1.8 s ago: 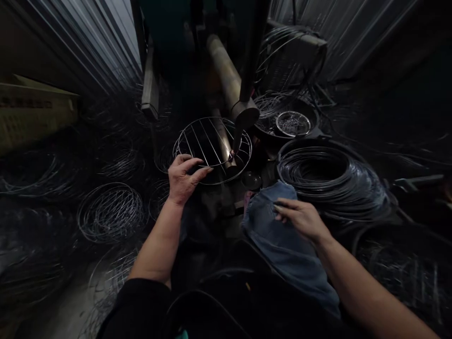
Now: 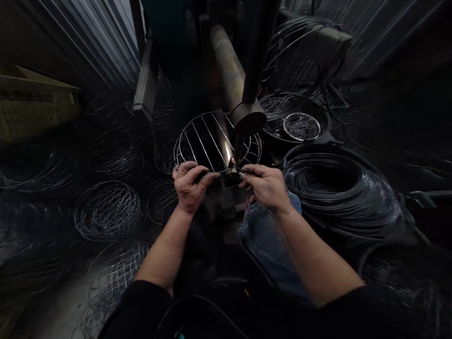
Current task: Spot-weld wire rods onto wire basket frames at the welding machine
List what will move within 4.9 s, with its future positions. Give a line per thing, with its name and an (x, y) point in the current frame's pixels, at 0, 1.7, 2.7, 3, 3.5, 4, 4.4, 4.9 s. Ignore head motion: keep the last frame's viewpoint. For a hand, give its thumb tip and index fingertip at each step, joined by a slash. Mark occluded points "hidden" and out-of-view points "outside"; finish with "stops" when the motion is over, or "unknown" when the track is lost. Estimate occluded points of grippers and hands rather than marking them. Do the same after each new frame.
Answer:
round wire basket frame: (218, 149) (209, 162) (216, 160) (217, 160) (216, 156) (215, 152) stops
short wire rod: hidden hidden (240, 180) (237, 177) (238, 172) stops
left hand: (216, 175)/(208, 171) (202, 179)/(196, 174) (204, 182)/(198, 179) (207, 183)/(200, 181) (206, 181)/(199, 179) (206, 176)/(200, 173) stops
right hand: (239, 172)/(237, 171) (297, 242)/(301, 243) (245, 185)/(242, 184) (240, 181)/(237, 180) (242, 177)/(240, 175) (241, 173)/(239, 171) (239, 174)/(238, 171) (241, 171)/(241, 171)

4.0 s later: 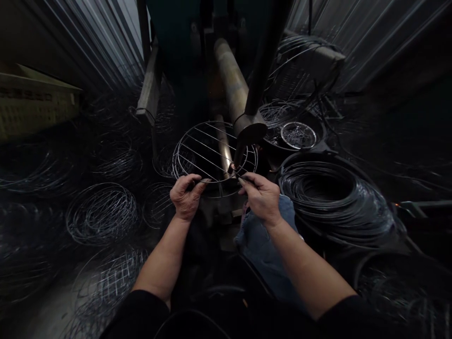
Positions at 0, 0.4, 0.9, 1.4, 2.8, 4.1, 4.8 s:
right hand: (241, 179)/(239, 177) (239, 180)/(238, 177) (241, 177)/(241, 177) (241, 176)/(241, 176) (291, 226)/(293, 221) (239, 181)/(237, 180) (239, 176)/(238, 177)

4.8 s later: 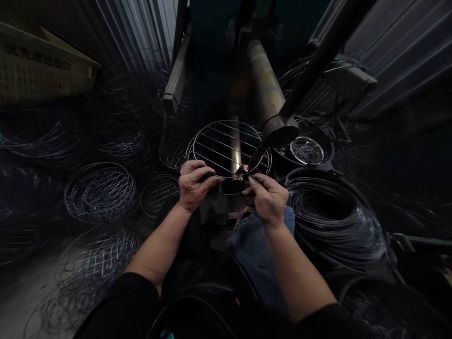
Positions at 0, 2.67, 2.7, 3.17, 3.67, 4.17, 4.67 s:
round wire basket frame: (230, 156) hidden hidden (236, 174) (231, 176) (233, 176) (231, 170)
short wire rod: hidden hidden hidden (376, 321) (338, 284) (301, 248) (265, 213)
right hand: (250, 178)/(248, 179) outside outside (366, 319)/(366, 323) unknown

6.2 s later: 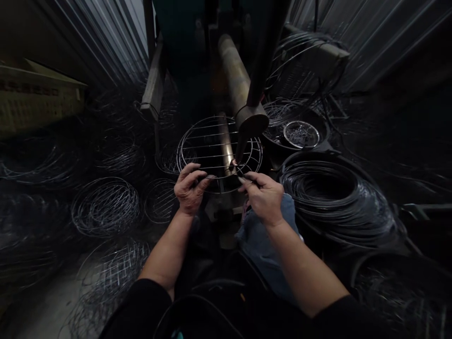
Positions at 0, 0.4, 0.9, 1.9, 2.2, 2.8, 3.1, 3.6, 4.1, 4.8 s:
right hand: (242, 178)/(241, 176) (241, 178)/(240, 176) (240, 175)/(240, 175) (239, 173)/(238, 174) (238, 173)/(238, 173) (239, 177)/(236, 177) (248, 196)/(250, 185) (269, 225)/(267, 224) (236, 178)/(234, 181) (237, 176)/(236, 174)

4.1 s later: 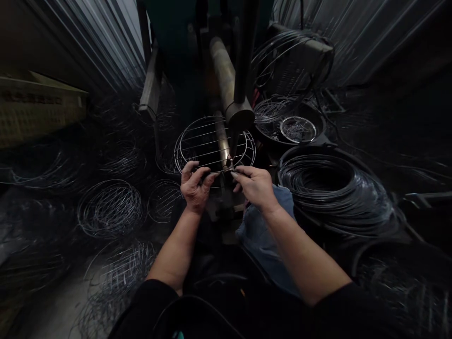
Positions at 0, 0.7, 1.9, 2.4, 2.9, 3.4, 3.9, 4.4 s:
round wire basket frame: (215, 151) (215, 150) (217, 148) (216, 151) (208, 159) (208, 153) (212, 149) (211, 149)
short wire rod: hidden hidden hidden hidden (268, 209) (228, 174) (232, 166) (231, 165)
left hand: (215, 174)/(208, 170) (217, 173)/(210, 169) (216, 167)/(211, 164) (210, 171)/(196, 153) (208, 177)/(202, 174) (217, 178)/(212, 175) (219, 170)/(214, 168) (221, 169)/(216, 168)
right hand: (232, 172)/(230, 174) (232, 169)/(232, 168) (234, 165)/(233, 165) (274, 186)/(272, 183) (271, 212)/(274, 208) (229, 178)/(226, 178) (234, 168)/(232, 167) (231, 166)/(231, 166)

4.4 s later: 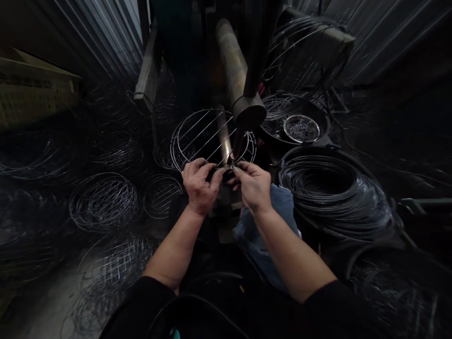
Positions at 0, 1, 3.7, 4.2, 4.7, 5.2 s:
short wire rod: hidden hidden hidden hidden (355, 280) (309, 232)
left hand: (223, 169)/(217, 167) (222, 164)/(217, 164) (174, 171)/(166, 160) (196, 169)/(191, 152) (202, 163)/(195, 153) (202, 166)/(192, 156)

